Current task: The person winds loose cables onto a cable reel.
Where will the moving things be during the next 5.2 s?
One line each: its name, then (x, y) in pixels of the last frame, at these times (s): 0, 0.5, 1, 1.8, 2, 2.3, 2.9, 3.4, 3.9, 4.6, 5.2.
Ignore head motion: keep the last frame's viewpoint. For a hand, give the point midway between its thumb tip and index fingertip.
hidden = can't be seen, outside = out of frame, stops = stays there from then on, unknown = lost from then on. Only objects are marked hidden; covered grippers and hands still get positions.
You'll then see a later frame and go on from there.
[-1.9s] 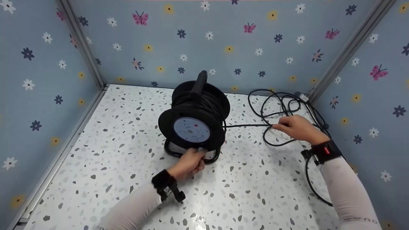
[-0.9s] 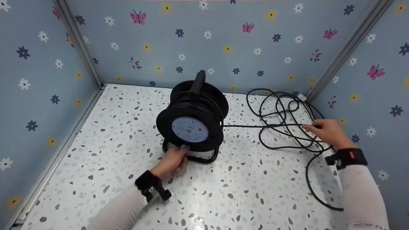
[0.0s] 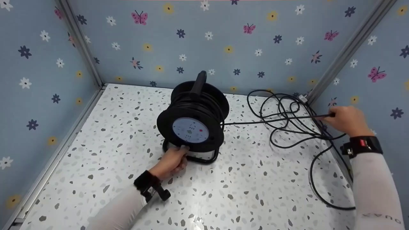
loose black power cable: (297, 124) (299, 122) (306, 119) (299, 129) (298, 130) (297, 130) (296, 131) (295, 132) (293, 131) stops
left hand: (184, 149) (183, 149) (183, 149) (165, 136) (164, 136) (163, 133) (161, 127) (162, 123) (164, 117) (173, 115) (188, 116)
right hand: (321, 116) (330, 110) (361, 83) (328, 122) (324, 128) (323, 131) (308, 134) (300, 135) (292, 135) (282, 135) (269, 136)

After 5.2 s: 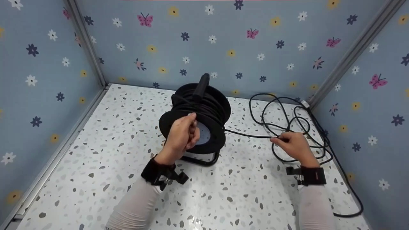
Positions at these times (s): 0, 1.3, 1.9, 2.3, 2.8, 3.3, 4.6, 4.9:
loose black power cable: (294, 133) (296, 136) (296, 137) (297, 136) (298, 137) (298, 137) (298, 125) (300, 126)
left hand: (190, 117) (217, 134) (219, 145) (211, 154) (200, 156) (194, 153) stops
right hand: (270, 139) (247, 143) (236, 145) (234, 146) (231, 146) (239, 146) (304, 118) (314, 120)

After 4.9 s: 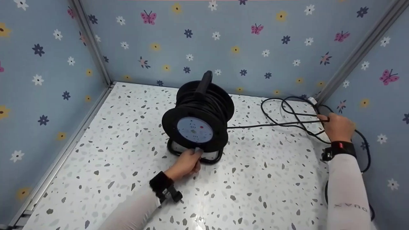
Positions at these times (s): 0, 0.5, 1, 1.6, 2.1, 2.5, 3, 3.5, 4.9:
loose black power cable: (307, 123) (316, 115) (315, 128) (315, 130) (314, 137) (312, 142) (310, 143) (310, 143) (309, 138)
left hand: (197, 153) (199, 153) (194, 153) (182, 149) (176, 143) (172, 139) (168, 135) (166, 129) (173, 114)
right hand: (321, 118) (339, 95) (356, 116) (342, 124) (334, 137) (330, 142) (322, 144) (313, 149) (285, 146)

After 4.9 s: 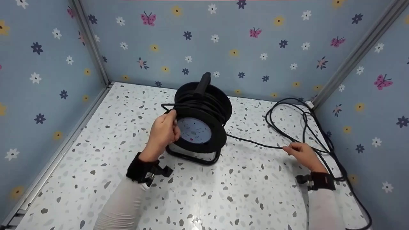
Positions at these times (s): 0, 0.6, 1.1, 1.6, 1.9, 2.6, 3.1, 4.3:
black cable reel: (196, 121) (199, 122) (202, 123) stops
loose black power cable: (305, 141) (305, 142) (305, 142) (305, 143) (305, 143) (306, 143) (307, 142) (311, 129)
left hand: (171, 115) (186, 116) (199, 118) (219, 123) (227, 128) (232, 144) (229, 150) (222, 156)
right hand: (282, 149) (275, 148) (270, 148) (262, 148) (259, 149) (253, 148) (257, 144) (269, 114)

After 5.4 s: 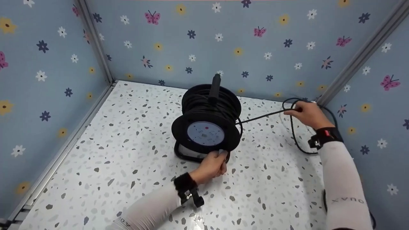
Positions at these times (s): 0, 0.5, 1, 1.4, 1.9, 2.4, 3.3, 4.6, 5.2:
loose black power cable: (304, 125) (315, 129) (317, 132) (315, 132) (310, 136) (310, 140) (312, 141) (313, 144) (314, 145)
left hand: (222, 156) (220, 157) (214, 157) (202, 155) (192, 151) (188, 149) (178, 137) (178, 121) (191, 118)
right hand: (287, 111) (314, 126) (329, 117) (317, 132) (304, 143) (302, 146) (284, 147) (268, 148) (267, 147)

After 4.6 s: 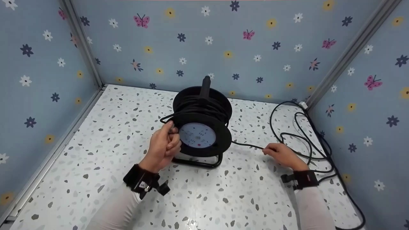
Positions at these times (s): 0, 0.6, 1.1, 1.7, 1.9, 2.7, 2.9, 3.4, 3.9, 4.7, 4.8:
loose black power cable: (303, 144) (303, 144) (302, 146) (301, 146) (301, 145) (300, 136) (297, 133) (299, 126) (301, 128) (300, 138) (299, 139)
left hand: (169, 124) (181, 121) (197, 122) (216, 128) (219, 131) (226, 142) (225, 142) (225, 141) (225, 148) (213, 159) (209, 160)
right hand: (259, 149) (258, 148) (257, 149) (255, 151) (255, 151) (277, 140) (282, 135) (298, 114) (320, 121) (306, 141) (301, 143)

